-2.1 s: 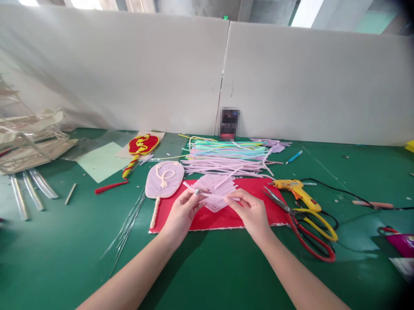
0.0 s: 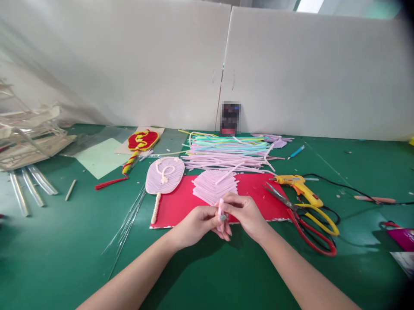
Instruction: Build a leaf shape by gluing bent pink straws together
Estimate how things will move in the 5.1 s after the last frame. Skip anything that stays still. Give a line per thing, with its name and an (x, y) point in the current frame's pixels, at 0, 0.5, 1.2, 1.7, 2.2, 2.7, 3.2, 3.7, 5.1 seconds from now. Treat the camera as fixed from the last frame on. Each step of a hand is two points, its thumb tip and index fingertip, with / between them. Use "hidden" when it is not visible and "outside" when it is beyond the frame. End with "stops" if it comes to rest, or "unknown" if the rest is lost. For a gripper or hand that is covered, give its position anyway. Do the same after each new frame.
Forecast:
left hand: (228, 217)/(223, 231) (229, 217)/(227, 232) (226, 214)/(224, 231) (226, 212)/(222, 229) (226, 209)/(222, 226) (228, 211)/(227, 227) (228, 212)/(227, 226) (221, 208)/(229, 227) (221, 208)/(218, 231)
right hand: (220, 207)/(222, 213) (220, 205)/(220, 209) (222, 203)/(221, 204) (221, 204)/(221, 204) (220, 203)/(220, 206) (219, 203)/(217, 205) (220, 201)/(221, 208) (227, 199)/(228, 208) (228, 195)/(228, 199)

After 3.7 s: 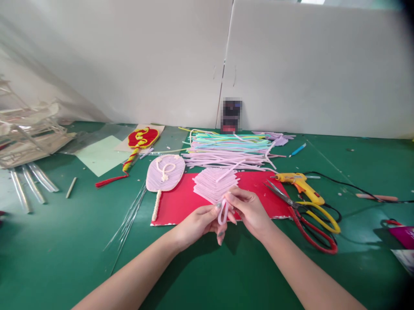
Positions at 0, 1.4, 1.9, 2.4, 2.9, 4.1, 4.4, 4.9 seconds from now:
left hand: (222, 206)/(230, 224) (222, 206)/(219, 228) (222, 206)/(217, 226) (221, 206)/(218, 227) (221, 205)/(231, 227) (224, 207)/(224, 222) stops
right hand: (228, 197)/(229, 205) (229, 193)/(229, 196) (232, 193)/(230, 195) (232, 193)/(230, 195) (228, 199)/(227, 205) (229, 196)/(229, 202) stops

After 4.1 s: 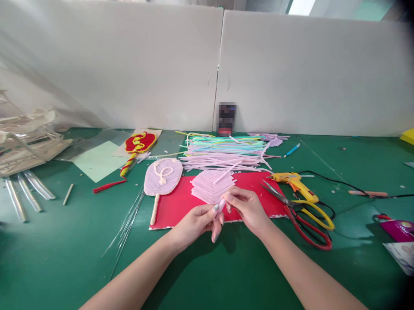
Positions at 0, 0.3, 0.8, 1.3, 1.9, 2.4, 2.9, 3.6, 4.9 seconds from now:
left hand: (221, 208)/(221, 223) (221, 210)/(219, 223) (219, 208)/(219, 224) (218, 210)/(216, 227) (220, 211)/(215, 227) (219, 211)/(214, 226) (220, 211)/(213, 226) (217, 208)/(216, 214) (214, 198)/(210, 200)
right hand: (225, 197)/(225, 203) (225, 198)/(224, 201) (227, 196)/(225, 201) (230, 194)/(228, 196) (229, 194)/(227, 197) (230, 193)/(228, 197) (230, 193)/(228, 197) (219, 201)/(220, 200) (216, 202)/(219, 205)

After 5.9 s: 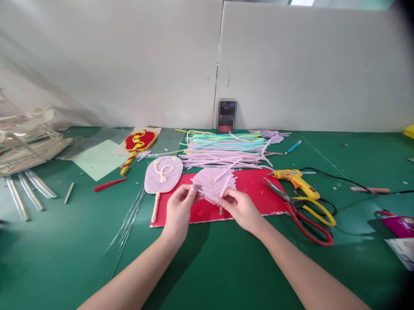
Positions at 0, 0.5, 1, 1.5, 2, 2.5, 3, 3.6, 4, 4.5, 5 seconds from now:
short pink pipe cleaner: (215, 201) (216, 200) (217, 204) (216, 214) (216, 215) (212, 214) (213, 204) stops
left hand: (198, 185)/(198, 191) (215, 198)/(214, 195) (216, 202)/(212, 201) (208, 198)/(205, 194) (206, 194)/(202, 195) (205, 191)/(201, 190) (195, 182)/(190, 183) (212, 197)/(210, 194) (213, 197)/(209, 197) (214, 200)/(211, 200) (216, 203)/(211, 205)
right hand: (216, 200)/(221, 204) (216, 199)/(220, 205) (216, 205)/(221, 210) (215, 212)/(220, 218) (215, 213)/(220, 219) (222, 197)/(220, 198) (231, 184)/(234, 188) (231, 185)/(233, 188) (235, 183)/(232, 185) (217, 199)/(217, 205) (218, 199)/(220, 205)

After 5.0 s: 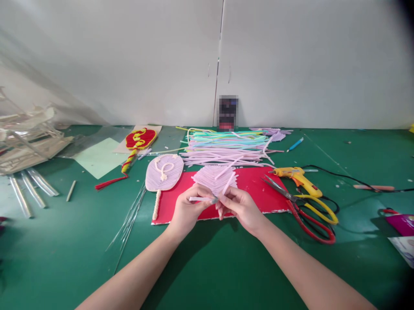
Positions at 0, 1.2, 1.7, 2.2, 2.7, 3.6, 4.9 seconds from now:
left hand: (217, 200)/(212, 202) (215, 198)/(212, 200) (212, 196)/(209, 197) (207, 189)/(204, 191) (200, 183)/(202, 186) (227, 217)/(223, 193) (209, 199)/(218, 187)
right hand: (219, 196)/(221, 203) (220, 197)/(219, 202) (220, 197)/(220, 204) (220, 196)/(220, 201) (233, 183)/(235, 185) (227, 192)/(231, 196) (242, 176)/(242, 181)

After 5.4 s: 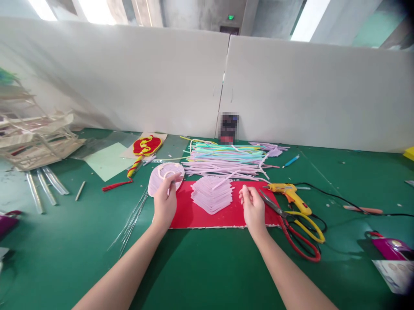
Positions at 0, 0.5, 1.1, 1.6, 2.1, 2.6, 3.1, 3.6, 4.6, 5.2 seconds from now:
yellow hot glue gun: (289, 194) (289, 194) (289, 194) (289, 192) (287, 192) (329, 171) (374, 148) (247, 186) (258, 201) (260, 198)
long pink pipe cleaner: (225, 180) (225, 180) (225, 180) (225, 180) (225, 180) (225, 180) (225, 180) (225, 180) (193, 170) (191, 170)
left hand: (174, 184)/(181, 176) (180, 186)/(186, 179) (207, 212)/(218, 206) (187, 194)/(194, 186) (185, 195)/(192, 187) (183, 196)/(192, 187) (186, 197)/(193, 189) (204, 192)/(205, 190) (196, 188)/(193, 187) (207, 194)/(200, 188)
right hand: (245, 187)/(242, 197) (244, 189)/(239, 200) (305, 201)/(303, 202) (301, 203)/(307, 202) (287, 192)/(292, 198) (331, 176)/(340, 177) (361, 164)/(375, 167) (241, 195)/(248, 194) (246, 211)/(261, 206) (249, 206)/(261, 204)

